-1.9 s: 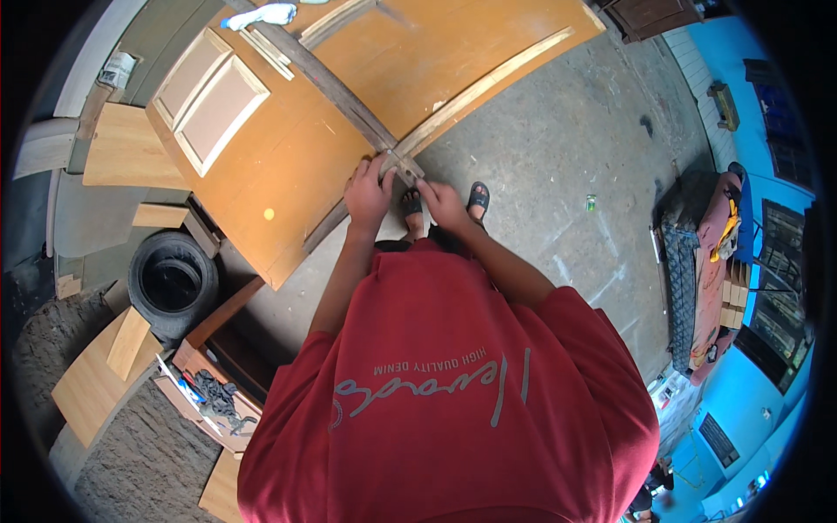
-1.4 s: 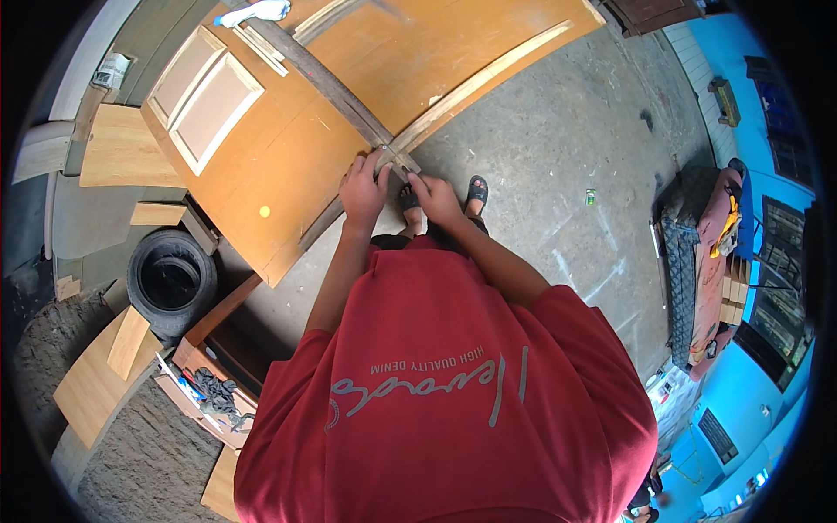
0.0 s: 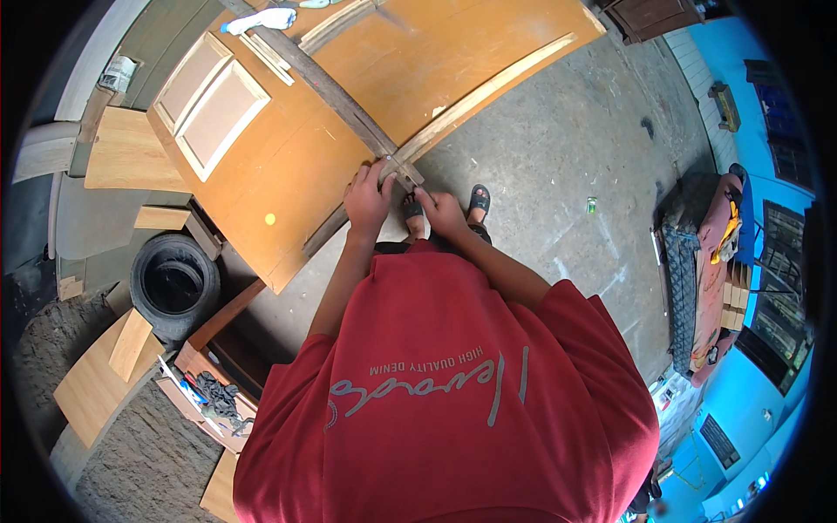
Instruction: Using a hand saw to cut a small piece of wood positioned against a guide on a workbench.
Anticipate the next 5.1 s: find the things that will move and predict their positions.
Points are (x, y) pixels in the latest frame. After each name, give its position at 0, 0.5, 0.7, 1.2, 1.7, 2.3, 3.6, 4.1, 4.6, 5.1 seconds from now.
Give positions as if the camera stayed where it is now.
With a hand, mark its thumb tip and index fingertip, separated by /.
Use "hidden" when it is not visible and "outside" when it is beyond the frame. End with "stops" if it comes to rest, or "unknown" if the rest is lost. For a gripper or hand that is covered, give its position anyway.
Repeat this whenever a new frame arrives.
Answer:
narrow hand saw: (408, 180) (410, 180) (415, 188) (411, 183) (413, 184) (427, 201) (406, 178) (406, 177) (406, 178) (413, 186)
right hand: (417, 193)/(428, 211) (417, 190)/(426, 210) (422, 199)/(430, 218) (420, 197)/(428, 212) (423, 199)/(431, 216) (434, 216)/(440, 231) (416, 194)/(426, 210) (415, 191)/(423, 208) (415, 191)/(425, 211) (422, 201)/(429, 219)

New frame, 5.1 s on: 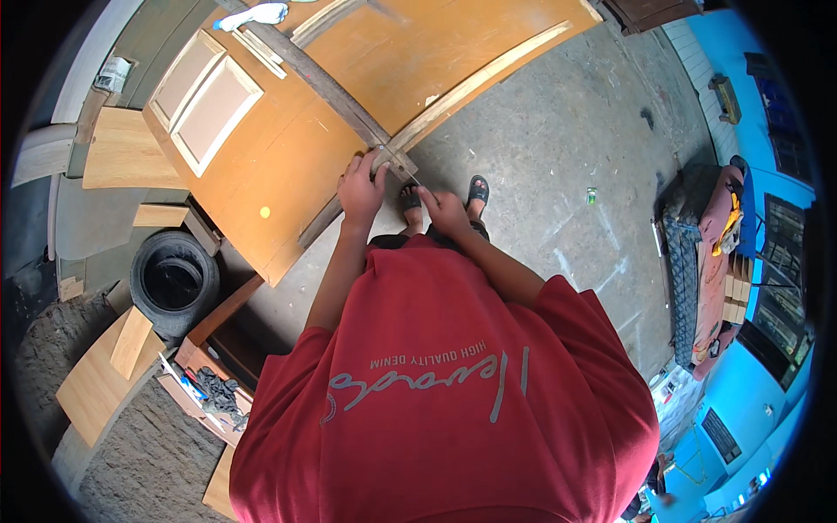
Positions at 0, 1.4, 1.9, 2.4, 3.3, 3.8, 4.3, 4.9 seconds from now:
narrow hand saw: (409, 177) (398, 160) (402, 165) (404, 167) (412, 175) (411, 175) (425, 186) (423, 153)
right hand: (419, 191)/(427, 210) (408, 176)/(417, 191) (411, 179)/(420, 196) (411, 177)/(420, 197) (418, 189)/(426, 205) (420, 190)/(427, 210) (437, 204)/(445, 222) (428, 173)/(428, 184)

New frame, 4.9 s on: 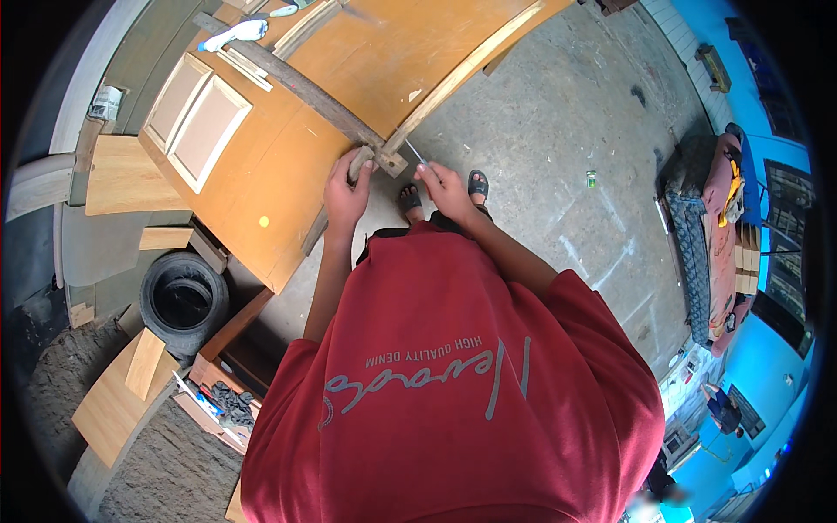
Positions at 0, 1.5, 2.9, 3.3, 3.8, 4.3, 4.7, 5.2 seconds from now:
narrow hand saw: (412, 149) (349, 180) (368, 183) (404, 149) (376, 200) (405, 132) (386, 93) (411, 91)
short weathered wood piece: (328, 204) (333, 205) (331, 207) (309, 220) (323, 228) (333, 220) (355, 188) (372, 173)
left hand: (369, 161)/(360, 150) (382, 176)/(374, 181) (396, 186)/(379, 189) (369, 191)/(364, 192) (390, 194)/(385, 184) (388, 199)/(374, 194) (397, 180)/(385, 167) (396, 173)/(388, 155)
right hand: (418, 169)/(421, 179) (409, 152)/(439, 141) (417, 159)/(449, 142) (450, 140)/(482, 133) (434, 165)/(466, 142) (459, 135)/(493, 126) (398, 157)/(390, 157) (409, 149)/(372, 155)

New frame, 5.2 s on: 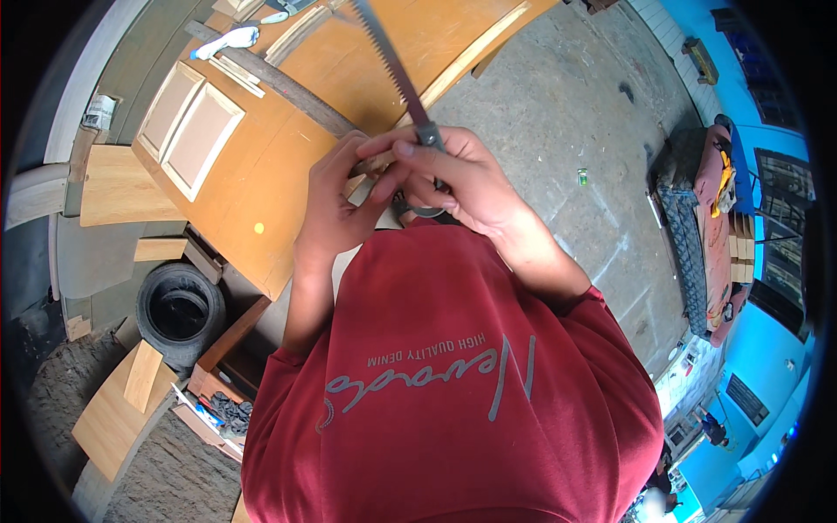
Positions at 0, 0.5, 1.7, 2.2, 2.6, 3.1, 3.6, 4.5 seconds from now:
narrow hand saw: (405, 89) (487, 47) outside outside (466, 50) (485, 132) (486, 132) (414, 145)
short weathered wood piece: (369, 170) (378, 135) (404, 79) (382, 82) (310, 114) (340, 99) (328, 106) (328, 106)
long pale wood strip: (451, 69) (451, 69) (451, 69) (451, 69) (451, 69) (451, 69) (461, 53) (379, 137)
left hand: (392, 171)/(384, 153) (363, 168)/(383, 149) (398, 174)/(417, 132) (378, 163)/(389, 131) (319, 163)/(325, 150) (334, 138)/(317, 131) (410, 129)/(393, 119) (331, 218)/(311, 209)
right hand: (405, 145)/(369, 152) (452, 62)/(421, 50) outside (412, 16)/(403, 8) (457, 87)/(450, 92) (481, 163)/(477, 166) (491, 164)/(489, 165) (430, 179)/(430, 188)

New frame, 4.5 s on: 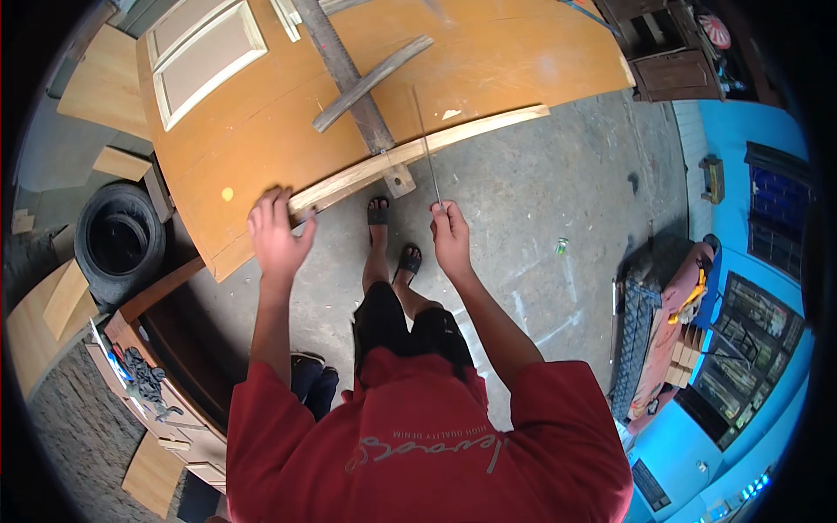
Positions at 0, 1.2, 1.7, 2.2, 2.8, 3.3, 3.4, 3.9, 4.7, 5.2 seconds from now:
narrow hand saw: (429, 163) (399, 171) (407, 172) (392, 173) (401, 181) (404, 175) (403, 174) (407, 177) stops
long pale wood strip: (416, 149) (392, 157) stops
left hand: (310, 210)/(293, 192) (372, 175)/(366, 150) (377, 175)/(373, 151) stops
right hand: (432, 206)/(428, 215) (414, 213)/(405, 212) (421, 214)/(411, 214) (416, 226)/(409, 223) (419, 228)/(411, 226) (424, 219)/(412, 225) (424, 219)/(413, 225) (426, 219)/(415, 227) stops

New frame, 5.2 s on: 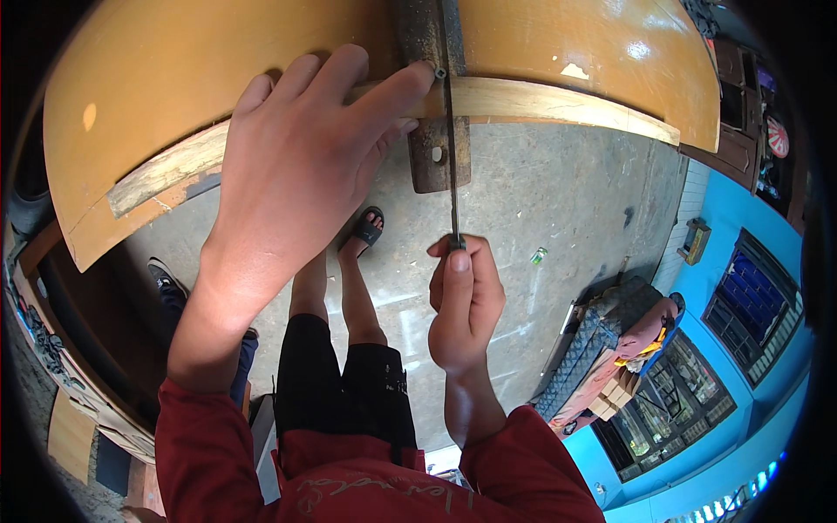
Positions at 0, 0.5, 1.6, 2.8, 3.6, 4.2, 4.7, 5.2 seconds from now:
narrow hand saw: (451, 157) (461, 136) (447, 162) (445, 166) (421, 131) (424, 140) (438, 113) (435, 144)
left hand: (388, 122)/(422, 70) (390, 124)/(426, 71) (391, 127)/(422, 82) (391, 123)/(418, 72) (386, 113)/(397, 66) (385, 112)/(397, 68) (395, 111)/(412, 66) (387, 112)/(406, 69)
right hand: (458, 248)/(434, 248) (462, 231)/(438, 237) (459, 257)/(431, 265) (456, 259)/(429, 272) (429, 223)/(413, 227) (431, 235)/(419, 236) (440, 222)/(423, 229) (442, 242)/(424, 249)

